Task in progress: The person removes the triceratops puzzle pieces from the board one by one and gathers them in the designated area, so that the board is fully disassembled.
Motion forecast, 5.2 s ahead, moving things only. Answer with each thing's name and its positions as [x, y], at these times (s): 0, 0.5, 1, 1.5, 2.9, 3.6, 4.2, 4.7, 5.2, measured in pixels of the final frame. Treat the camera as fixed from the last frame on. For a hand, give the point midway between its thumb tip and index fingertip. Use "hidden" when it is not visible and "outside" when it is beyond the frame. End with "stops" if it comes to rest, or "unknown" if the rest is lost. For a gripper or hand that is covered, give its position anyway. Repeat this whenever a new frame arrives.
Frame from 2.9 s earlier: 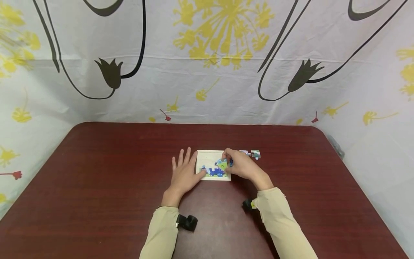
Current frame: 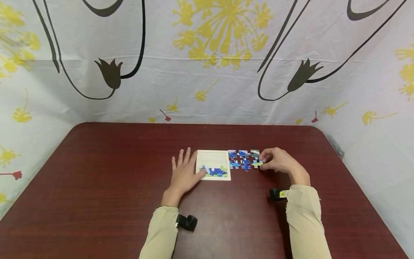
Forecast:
right hand: [265, 164] [263, 164] [263, 164] [265, 158] [207, 169] stops

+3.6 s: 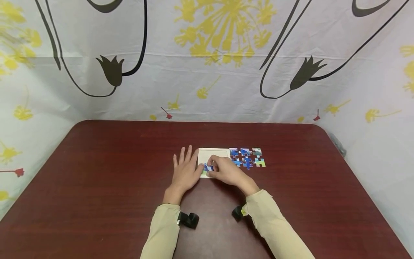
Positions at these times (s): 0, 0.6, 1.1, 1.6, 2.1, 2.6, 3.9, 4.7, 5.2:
green and blue puzzle corner piece: [206, 170] [205, 170] [205, 169] [205, 169] [207, 168] [239, 167] [237, 174] hidden hidden
right hand: [211, 170] [211, 170] [212, 170] [211, 170] [215, 167] [248, 170] [244, 174] [223, 170] [222, 169]

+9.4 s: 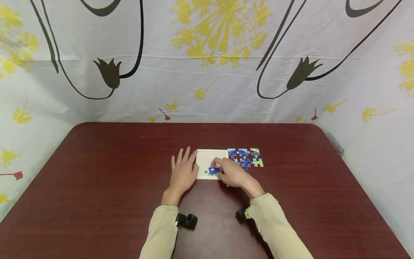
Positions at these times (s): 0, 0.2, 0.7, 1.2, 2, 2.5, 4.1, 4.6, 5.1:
dark blue puzzle edge piece: [213, 171] [213, 171] [212, 171] [212, 171] [211, 171] [212, 171] [243, 168] [249, 172] [250, 174]
right hand: [219, 171] [218, 171] [217, 172] [216, 171] [215, 171] [216, 171] [248, 169] [256, 174] [257, 176]

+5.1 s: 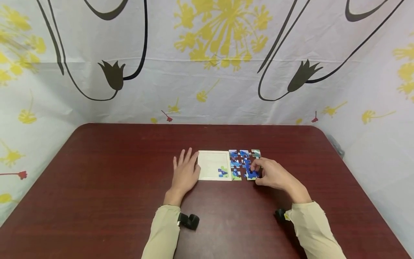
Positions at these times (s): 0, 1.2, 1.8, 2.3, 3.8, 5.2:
right hand: [258, 177] [257, 177] [257, 175] [256, 171] [228, 175] [229, 175]

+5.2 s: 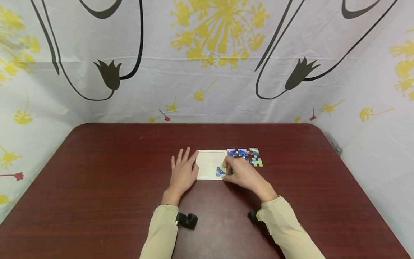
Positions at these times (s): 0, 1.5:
blue and lime puzzle corner piece: [221, 170] [264, 173]
right hand: [227, 174] [272, 174]

